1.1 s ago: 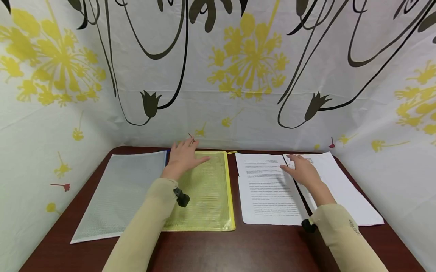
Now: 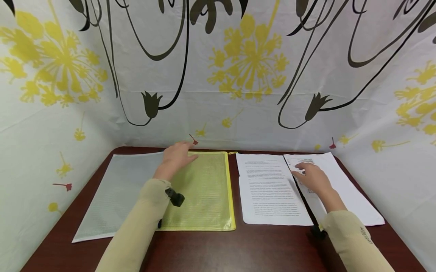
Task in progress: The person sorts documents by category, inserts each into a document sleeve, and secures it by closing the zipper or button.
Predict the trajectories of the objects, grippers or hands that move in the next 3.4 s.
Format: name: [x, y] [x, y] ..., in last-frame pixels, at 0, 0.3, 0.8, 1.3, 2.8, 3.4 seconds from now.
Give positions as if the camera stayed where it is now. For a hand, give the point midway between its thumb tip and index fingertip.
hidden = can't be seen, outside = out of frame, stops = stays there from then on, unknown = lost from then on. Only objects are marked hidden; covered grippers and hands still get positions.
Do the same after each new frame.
left hand: [200, 151] [196, 152] [190, 155] [184, 158] [168, 176] [165, 182]
right hand: [298, 170] [303, 173] [308, 176] [312, 179] [338, 187] [341, 191]

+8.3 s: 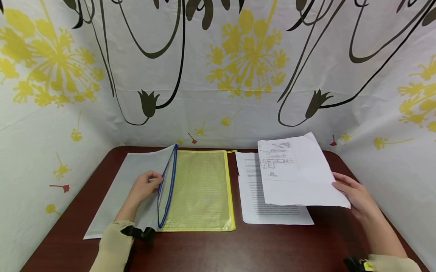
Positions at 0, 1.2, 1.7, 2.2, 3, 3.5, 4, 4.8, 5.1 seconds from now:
clear document sleeve with blue zipper: [133, 190] [137, 191] [140, 190] [142, 191] [143, 191] [143, 191] [144, 191] stops
white document with hand-drawn diagram: [297, 172] [254, 175] [242, 180] [231, 184] [230, 183] [229, 185] [224, 189] [215, 183] [212, 184]
left hand: [166, 179] [169, 179] [173, 180] [175, 181] [176, 182] [176, 182] [178, 182] [180, 183] [182, 183]
right hand: [335, 178] [289, 174] [277, 177] [266, 178] [265, 176] [266, 177] [259, 178] [250, 175] [246, 176]

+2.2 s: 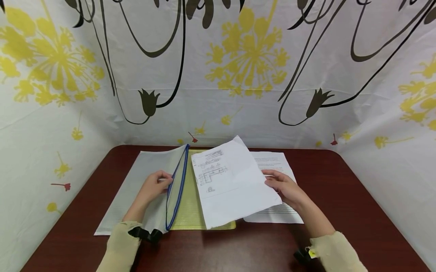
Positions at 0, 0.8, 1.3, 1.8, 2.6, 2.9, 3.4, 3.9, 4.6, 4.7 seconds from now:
white document with hand-drawn diagram: [232, 183] [230, 182] [230, 184] [224, 188] [216, 182] [212, 183] [208, 184] [202, 186] [200, 187] [198, 187]
left hand: [175, 180] [177, 181] [177, 182] [178, 181] [181, 182] [182, 182] stops
right hand: [266, 177] [265, 175] [267, 176] [260, 177] [251, 174] [247, 175] [242, 177] [233, 183] stops

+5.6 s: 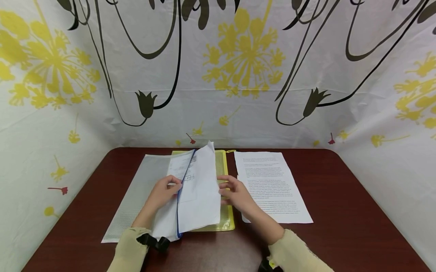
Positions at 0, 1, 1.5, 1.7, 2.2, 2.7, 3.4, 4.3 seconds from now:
clear document sleeve with blue zipper: [148, 196] [152, 196] [152, 196] [153, 195] [155, 196] [157, 196] [162, 194] [163, 194]
white document with hand-drawn diagram: [190, 190] [182, 193] [177, 194] [176, 194] [172, 195] [167, 194] stops
left hand: [184, 186] [188, 185] [188, 185] [189, 184] [190, 184] [192, 184] stops
right hand: [222, 185] [210, 187] [205, 188] [204, 188] [202, 190] [199, 191] [197, 188] [199, 187]

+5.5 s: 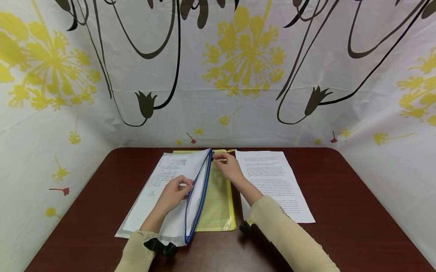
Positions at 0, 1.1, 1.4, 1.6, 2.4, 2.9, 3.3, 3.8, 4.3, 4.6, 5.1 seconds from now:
left hand: [196, 187] [198, 187] [200, 189] [201, 189] [207, 190] [208, 171] [213, 163] [213, 166] stops
right hand: [217, 159] [220, 152] [224, 156] [225, 157] [225, 159] [226, 159] [225, 160] [227, 164] [227, 167] [227, 169] [226, 172]

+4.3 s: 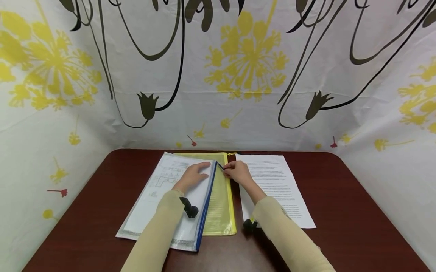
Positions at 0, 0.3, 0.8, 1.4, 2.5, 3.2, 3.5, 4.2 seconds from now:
right hand: [228, 170] [227, 171] [227, 175] [228, 178] [227, 189] [228, 197] [230, 193] [230, 210]

